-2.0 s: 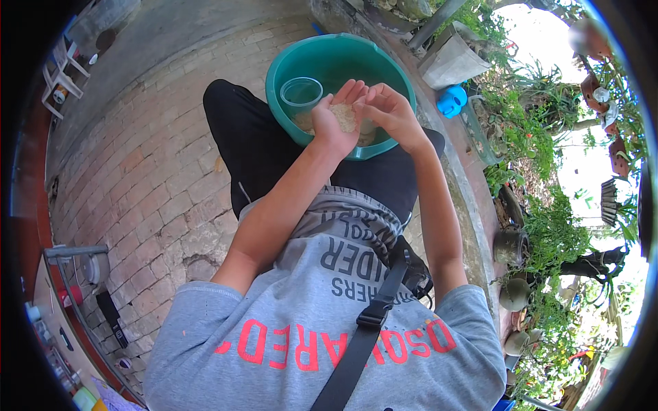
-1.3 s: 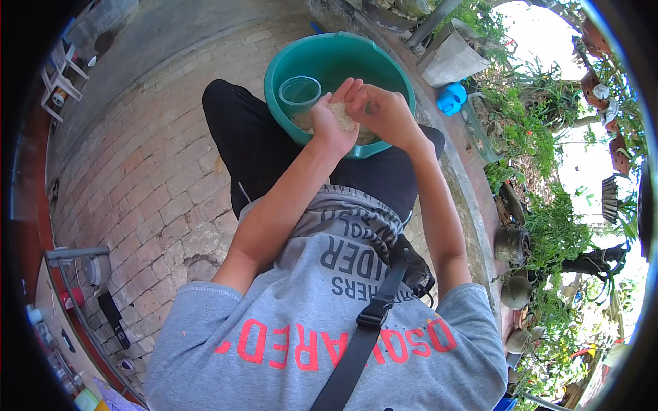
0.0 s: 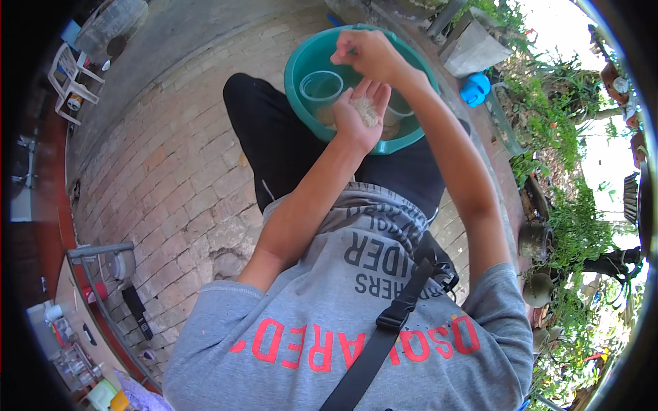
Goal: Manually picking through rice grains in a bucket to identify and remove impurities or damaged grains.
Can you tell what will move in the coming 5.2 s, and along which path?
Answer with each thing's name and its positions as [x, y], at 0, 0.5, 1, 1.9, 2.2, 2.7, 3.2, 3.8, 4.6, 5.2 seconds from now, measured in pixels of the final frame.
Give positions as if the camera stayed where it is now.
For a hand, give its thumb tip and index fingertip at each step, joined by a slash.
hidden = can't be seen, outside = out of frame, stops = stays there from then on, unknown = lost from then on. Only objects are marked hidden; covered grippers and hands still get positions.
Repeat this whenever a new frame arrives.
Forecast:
handful of white rice grains: [365, 111] [366, 122] [358, 119] [356, 87] [363, 86] [374, 120] [369, 130] [373, 127] [372, 128] [373, 121]
left hand: [352, 89]/[373, 75] [350, 98]/[365, 85] [342, 96]/[359, 85] [314, 68]/[350, 50] [320, 63]/[337, 47] [363, 89]/[331, 67] [349, 83]/[339, 70] [375, 140]/[381, 124] [366, 123]/[363, 117] [343, 106]/[345, 93]
right hand: [338, 58]/[342, 51] [337, 71]/[334, 67] [362, 88]/[362, 77] [365, 85]/[339, 74] [364, 84]/[337, 73] [375, 103]/[343, 93] [371, 112]/[342, 104] [377, 110]/[345, 105] [374, 112]/[343, 104] [379, 103]/[344, 97]

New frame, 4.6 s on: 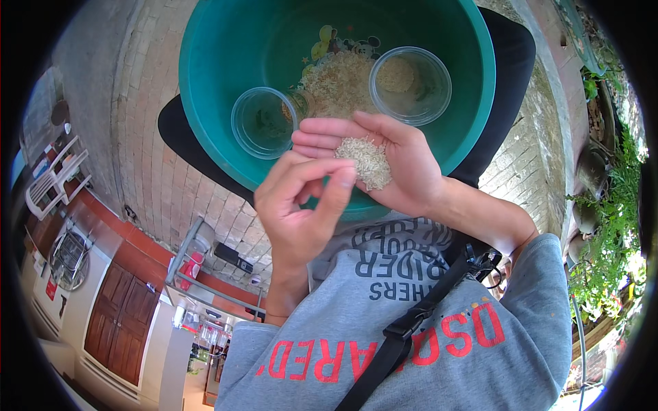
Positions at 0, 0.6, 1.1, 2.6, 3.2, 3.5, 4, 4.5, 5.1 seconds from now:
left hand: [351, 175]/[343, 164] [305, 166]/[295, 146] [347, 181]/[349, 159] [348, 177]/[340, 169] [285, 159]/[276, 152] [310, 175]/[302, 156] [331, 171]/[326, 157] [322, 165]/[315, 154] [284, 157]/[276, 148]
right hand: [362, 112]/[305, 127] [364, 107]/[300, 127] [358, 110]/[298, 130] [353, 121]/[295, 136] [352, 119]/[295, 134] [360, 109]/[302, 119] unknown

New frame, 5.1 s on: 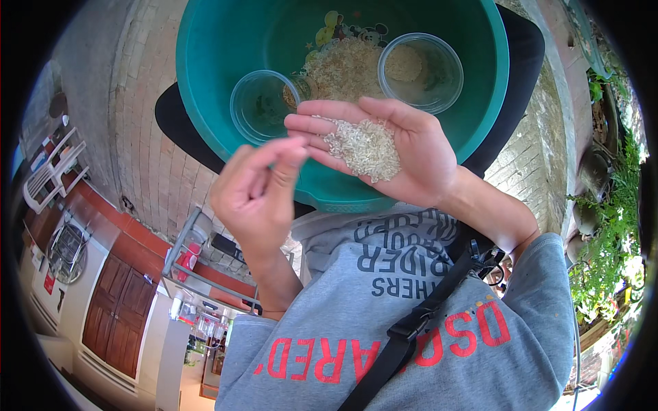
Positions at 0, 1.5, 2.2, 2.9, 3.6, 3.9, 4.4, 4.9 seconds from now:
left hand: [286, 144]/[277, 134] [344, 174]/[340, 151] [348, 170]/[342, 152] [347, 173]/[348, 150] [352, 163]/[351, 148] [336, 159]/[325, 143] [349, 161]/[349, 142] [341, 163]/[340, 148]

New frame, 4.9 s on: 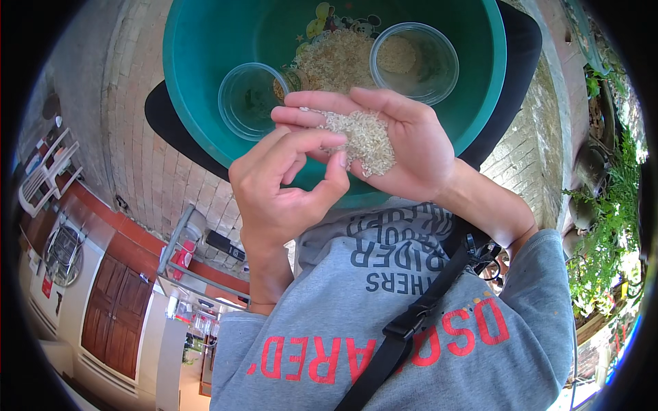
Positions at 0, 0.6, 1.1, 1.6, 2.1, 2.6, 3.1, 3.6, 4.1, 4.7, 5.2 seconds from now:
handful of white rice grains: [363, 140] [363, 139] [360, 139] [362, 141] [358, 139] [364, 139] [361, 140] [361, 139] [353, 140] [366, 140] [396, 132]
left hand: [334, 157]/[332, 141] [333, 157]/[332, 139] [331, 153]/[327, 137] [325, 142]/[317, 131] [270, 138]/[258, 129] [335, 142]/[327, 128] [325, 151]/[316, 136] [332, 145]/[325, 132] [317, 155]/[303, 145] [217, 153]/[221, 132] [197, 156]/[222, 95]
right hand: [357, 91]/[293, 103] [358, 89]/[293, 101] [357, 89]/[292, 100] [358, 89]/[291, 102] [358, 89]/[294, 98] [359, 87]/[293, 98] [358, 89]/[291, 102] [355, 88]/[290, 98] [354, 90]/[288, 102] [372, 86]/[307, 98] [403, 79]/[364, 87]

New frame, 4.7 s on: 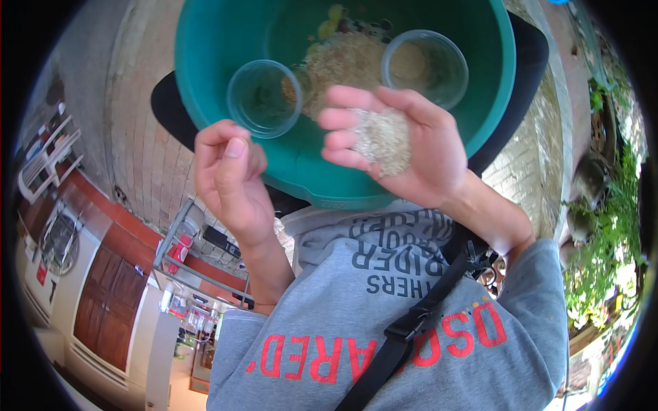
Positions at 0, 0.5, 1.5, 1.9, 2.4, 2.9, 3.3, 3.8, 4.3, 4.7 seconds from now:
handful of white rice grains: [381, 141] [412, 135] [406, 138] [400, 129] [397, 140] [355, 143] [375, 138] [357, 127] [369, 137] [362, 134]
left hand: [231, 144]/[236, 123] [209, 145]/[240, 85] [332, 91]/[375, 66] [318, 97]/[364, 58] [334, 94]/[373, 60] [329, 93]/[371, 61] [334, 93]/[373, 60] [317, 93]/[376, 66] [322, 91]/[356, 66] [318, 92]/[345, 65]
right hand: [390, 88]/[326, 95] [420, 84]/[385, 88] [480, 122]/[398, 49] [477, 99]/[398, 37] [478, 133]/[385, 55] [465, 203]/[377, 83] [493, 167]/[386, 51] [483, 167]/[375, 149] [496, 91]/[432, 36] [510, 67]/[469, 10]

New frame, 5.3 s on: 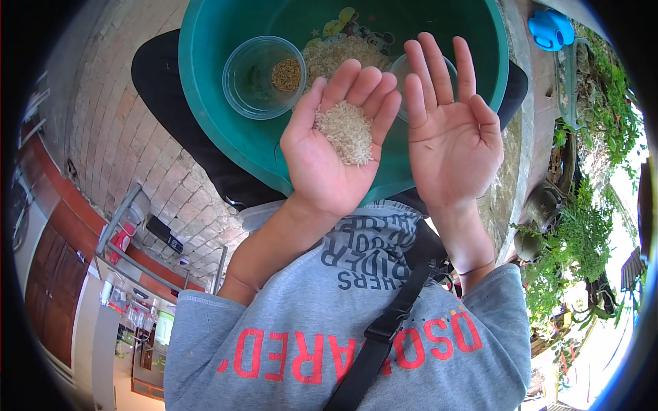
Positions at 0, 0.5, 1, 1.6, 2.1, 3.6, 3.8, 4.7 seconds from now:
handful of white rice grains: [345, 132] [345, 131] [348, 132] [336, 131] [327, 130] stops
left hand: [313, 85]/[344, 61] [319, 84]/[346, 62] [315, 86]/[351, 64] [318, 83]/[367, 55] [284, 88]/[321, 60] [292, 88]/[339, 52] stops
right hand: [489, 100]/[460, 40] [453, 97]/[459, 38] [487, 112]/[471, 38] [471, 32]/outside [398, 129]/[381, 98] [357, 146]/[365, 138] [349, 151]/[348, 137] [342, 138]/[321, 118]

